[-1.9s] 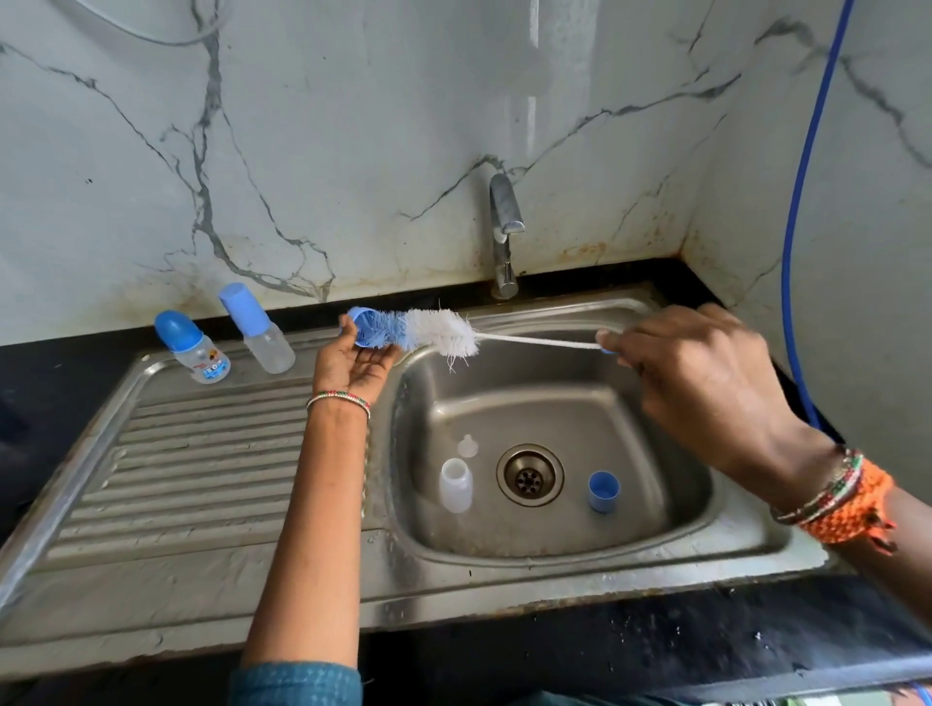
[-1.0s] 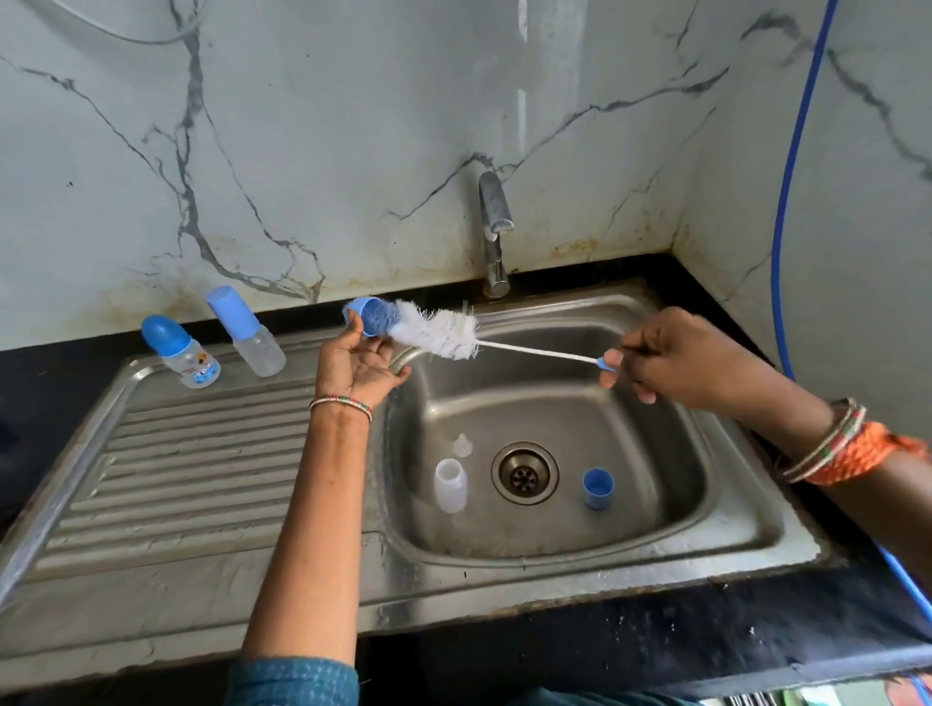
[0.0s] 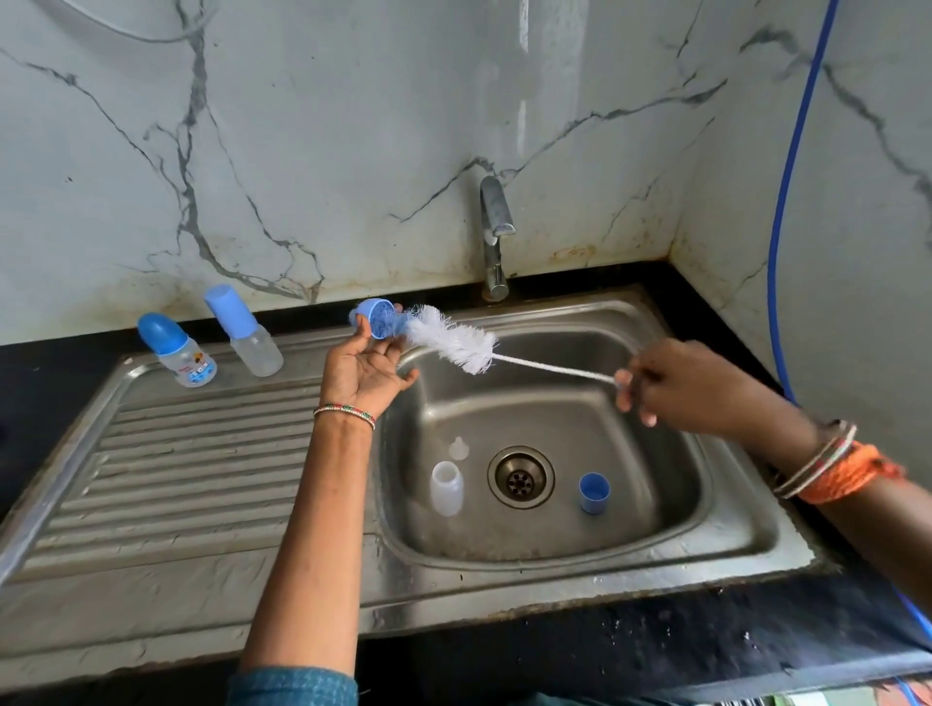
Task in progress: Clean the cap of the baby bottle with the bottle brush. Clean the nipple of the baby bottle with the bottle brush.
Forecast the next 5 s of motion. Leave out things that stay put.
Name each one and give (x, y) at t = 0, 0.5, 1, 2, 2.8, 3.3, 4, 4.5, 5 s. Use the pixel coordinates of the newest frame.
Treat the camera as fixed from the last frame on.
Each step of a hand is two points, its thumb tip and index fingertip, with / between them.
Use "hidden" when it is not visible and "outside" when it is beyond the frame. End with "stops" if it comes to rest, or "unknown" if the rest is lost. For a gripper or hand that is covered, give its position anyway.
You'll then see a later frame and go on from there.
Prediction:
blue and white bottle brush: (517, 361) (597, 380) (551, 346) (518, 356) (454, 335) (501, 351) (481, 313) (474, 357) (533, 356)
blue screw ring cap: (376, 317) (241, 334) (466, 411) (470, 425) stops
clear bottle nipple: (457, 448) (457, 448) (457, 448) (458, 452) (424, 350) (410, 357) (478, 376) (416, 365) (375, 326)
left hand: (371, 314)/(388, 313) (266, 330)/(283, 328) (475, 423)/(470, 411) (459, 445)/(457, 436) (419, 350)/(435, 353) (413, 377)/(416, 370) (470, 377)/(472, 374) (414, 364)/(430, 360) (371, 319)/(380, 326)
right hand: (615, 374)/(626, 409) (692, 397)/(692, 425) (622, 367)/(622, 391) (579, 368)/(573, 380) (535, 369)/(532, 365) (570, 389)/(565, 383) (482, 379)/(489, 381) (542, 392)/(532, 405) (617, 391)/(621, 390)

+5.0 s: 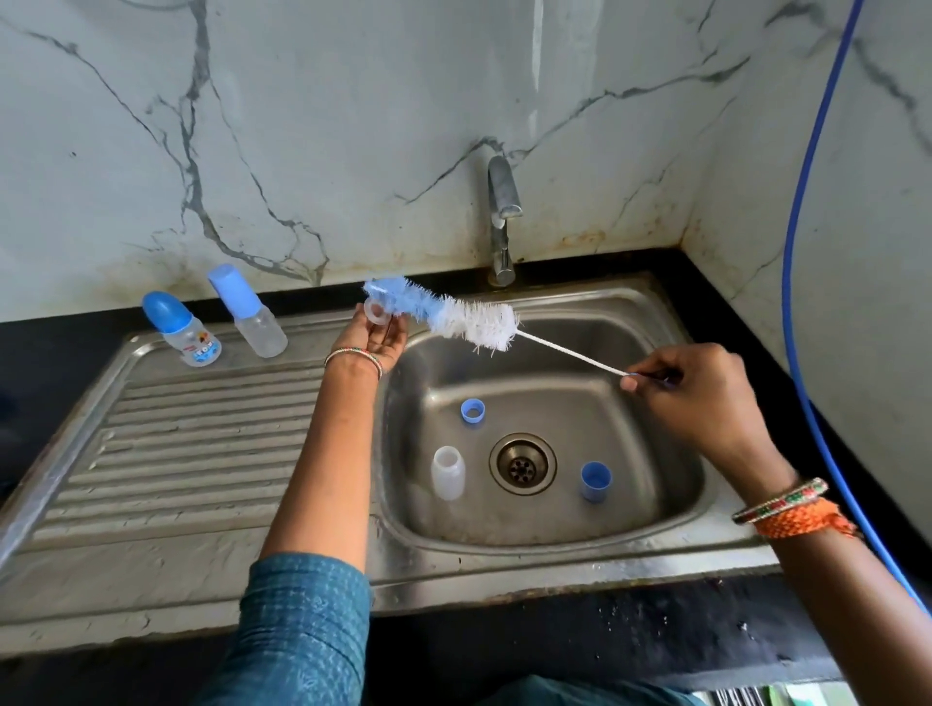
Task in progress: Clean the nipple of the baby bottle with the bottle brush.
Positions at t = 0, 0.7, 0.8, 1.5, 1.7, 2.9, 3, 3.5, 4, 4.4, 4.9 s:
blue and white bottle brush: (537, 341) (535, 347) (532, 344) (514, 342) (512, 393) (497, 389) (502, 387) (508, 370) (514, 344) (502, 347) (492, 376)
clear bottle nipple: (379, 309) (369, 311) (366, 311) (360, 307) (363, 295) (361, 319) (356, 321) (361, 305) (351, 298) (355, 323) (340, 324)
left hand: (375, 301)/(384, 308) (365, 303)/(377, 301) (362, 302)/(373, 304) (371, 305)/(380, 301) (355, 293)/(381, 288) (366, 321)/(370, 310) (365, 331)/(377, 310) (365, 303)/(360, 291) (350, 297)/(368, 291) (352, 313)/(363, 308) (336, 318)/(346, 305)
right hand: (622, 378)/(626, 377) (624, 376)/(624, 376) (632, 371)/(631, 371) (614, 367)/(601, 378) (607, 449)/(609, 448) (587, 422)/(602, 439) (593, 421)/(611, 437) (608, 398)/(603, 417) (619, 373)/(618, 385) (606, 362)/(611, 357) (575, 408)/(577, 415)

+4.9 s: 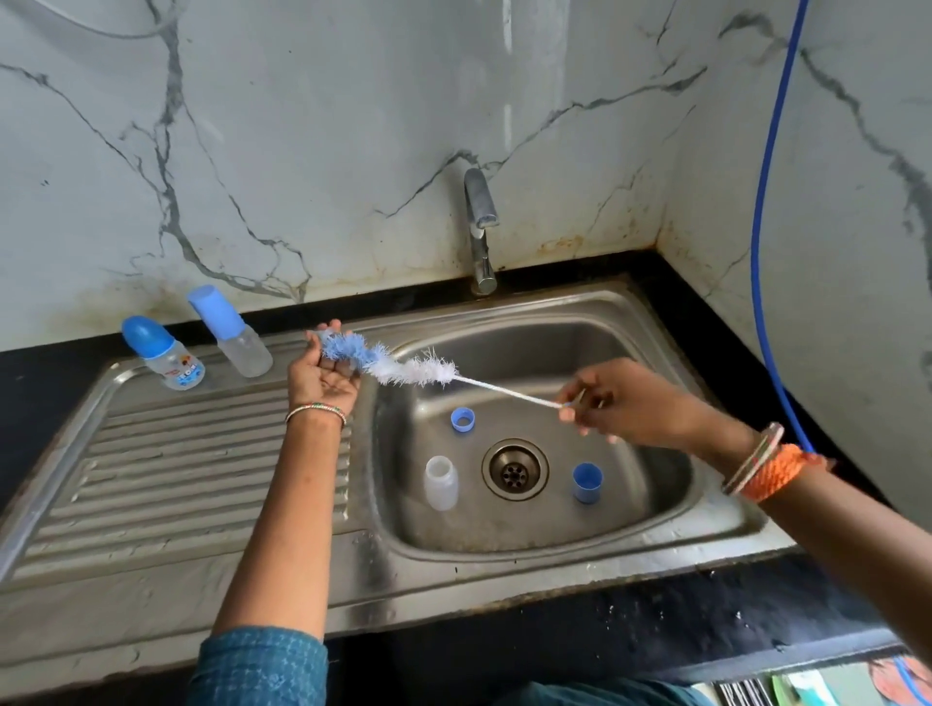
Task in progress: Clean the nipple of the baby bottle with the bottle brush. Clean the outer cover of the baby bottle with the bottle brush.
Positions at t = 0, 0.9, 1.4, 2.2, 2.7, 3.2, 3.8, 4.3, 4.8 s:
blue and white bottle brush: (478, 383) (502, 427) (539, 357) (483, 313) (497, 314) (505, 305) (543, 332) (528, 343) (476, 391)
clear bottle nipple: (325, 339) (347, 353) (380, 350) (438, 437) stops
blue outer bottle cover: (587, 482) (587, 482) (587, 482) (587, 482) (590, 475) (513, 393) (380, 364) (367, 353) (350, 331)
left hand: (320, 333)/(330, 320) (346, 341)/(346, 338) (380, 333)/(401, 329) (444, 420)/(432, 418) (593, 491)/(582, 466) (511, 374)/(510, 384) (366, 352)/(380, 350) (371, 337)/(373, 341) (351, 321)/(365, 316)
right hand: (561, 410)/(563, 416) (579, 463)/(589, 484) (614, 395)/(612, 427) (547, 336)/(537, 354) (559, 336)/(552, 357) (571, 344)/(566, 352) (649, 332)/(632, 318) (641, 323)/(617, 315) (568, 425)/(567, 452)

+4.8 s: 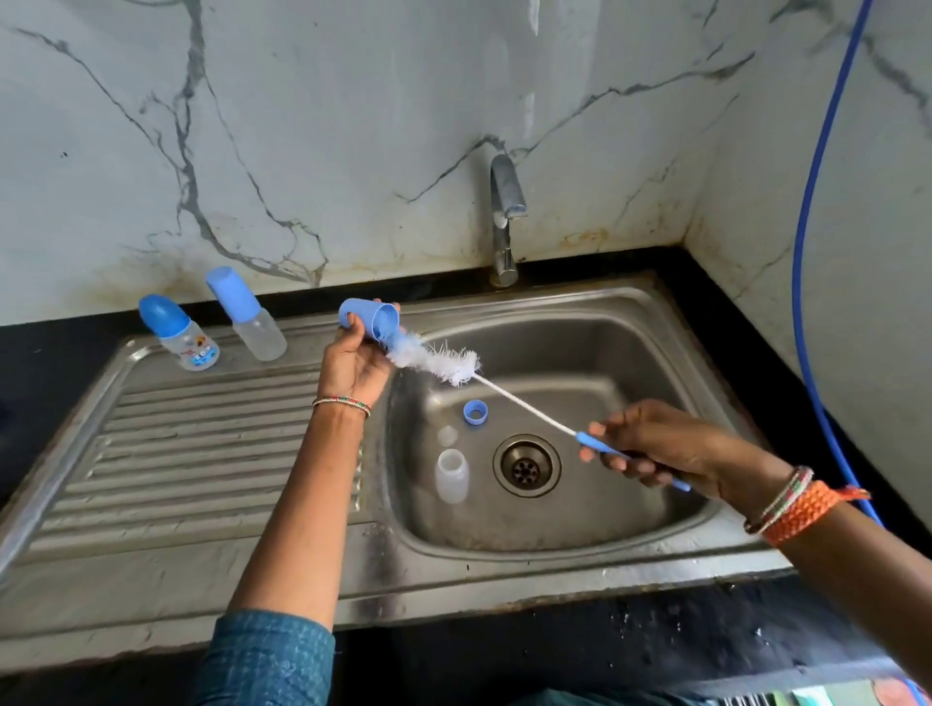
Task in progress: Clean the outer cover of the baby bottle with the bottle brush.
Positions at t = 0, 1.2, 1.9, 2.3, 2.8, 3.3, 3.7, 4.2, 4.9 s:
blue and white bottle brush: (497, 389) (519, 361) (511, 393) (520, 402) (516, 422) (523, 415) (522, 392) (524, 402) (518, 386)
blue outer bottle cover: (368, 320) (380, 349) (374, 342) (379, 349) (380, 365) (380, 350) (388, 364) (385, 355) (375, 350)
left hand: (371, 311)/(384, 305) (371, 326)/(372, 334) (367, 316)/(365, 327) (370, 318)/(369, 330) (371, 333)/(365, 342) (372, 318)/(372, 328) (382, 332)/(381, 344) (375, 322)/(374, 331) (362, 318)/(362, 329)
right hand: (591, 428)/(590, 457) (653, 374)/(629, 353) (623, 437)/(604, 444) (625, 448)/(603, 449) (612, 443)/(608, 467) (617, 457)/(614, 491) (625, 414)/(622, 433) (615, 425)/(627, 470) (631, 399)/(644, 417)

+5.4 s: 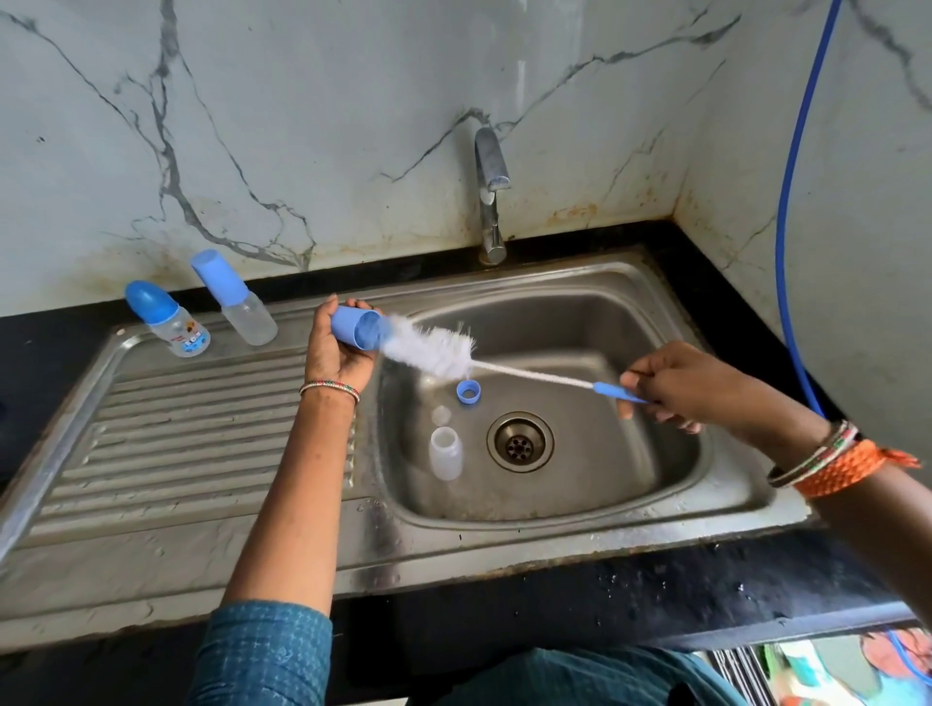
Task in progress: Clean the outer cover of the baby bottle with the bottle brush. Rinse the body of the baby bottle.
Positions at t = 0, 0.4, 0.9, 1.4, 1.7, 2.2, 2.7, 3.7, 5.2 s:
blue and white bottle brush: (497, 368) (501, 348) (503, 363) (495, 385) (485, 353) (483, 360) (500, 358) (598, 336) (751, 333)
blue outer bottle cover: (357, 328) (356, 327) (375, 349) (381, 359) (371, 362) (374, 366) (377, 356) (369, 333) (577, 481)
left hand: (342, 296)/(345, 304) (341, 295)/(344, 304) (367, 329)/(364, 334) (375, 338)/(378, 343) (361, 333)/(370, 343) (368, 341)/(376, 347) (376, 334)/(382, 340) (350, 315)/(369, 323) (432, 395)/(440, 381)
right hand: (617, 381)/(623, 414) (621, 356)/(624, 377) (621, 371)/(613, 379) (599, 381)/(592, 410) (624, 356)/(581, 339) (619, 368)/(577, 355) (626, 377)/(592, 364) (678, 389)/(671, 406) (556, 479)/(568, 451)

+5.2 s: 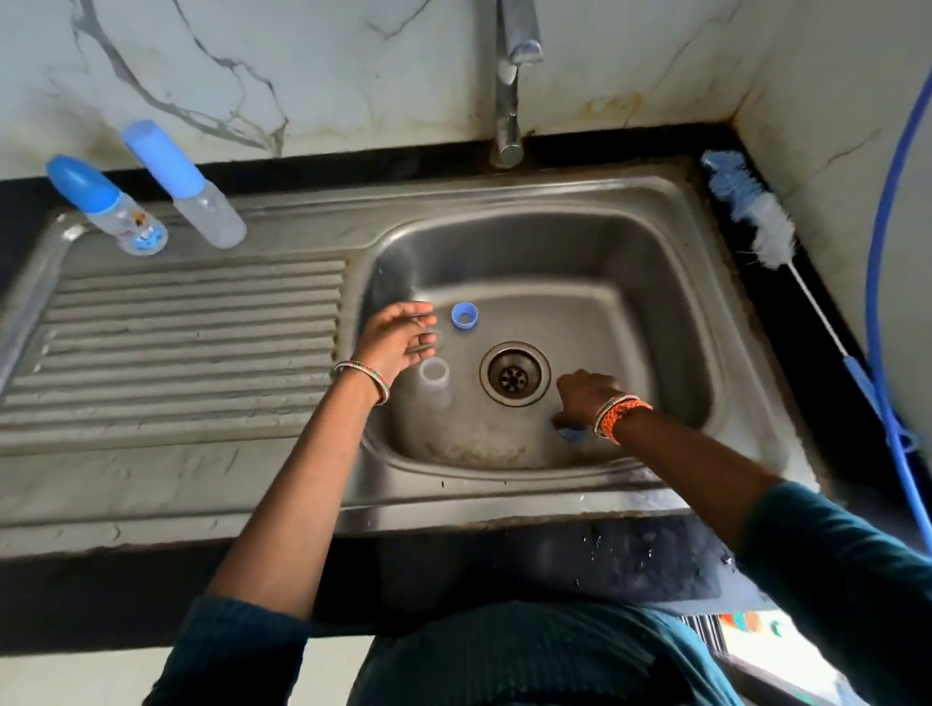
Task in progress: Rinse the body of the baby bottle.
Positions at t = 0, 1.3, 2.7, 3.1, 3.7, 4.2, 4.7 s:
blue outer bottle cover: (572, 429) (577, 409) stops
translucent open baby bottle body: (435, 380) (463, 224) (446, 241) (454, 249) (451, 249) (472, 251) (495, 243)
left hand: (423, 325)/(433, 311) (459, 198)/(469, 203) (449, 201)/(448, 230) (451, 205)/(459, 237) (450, 204)/(458, 239) (460, 219)/(473, 239) (487, 206)/(496, 230)
right hand: (549, 420)/(566, 391) (504, 127)/(498, 137) (503, 127)/(499, 155) (503, 136)/(501, 156) (502, 133)/(501, 150) (502, 186)/(499, 196) (510, 178)/(506, 225)

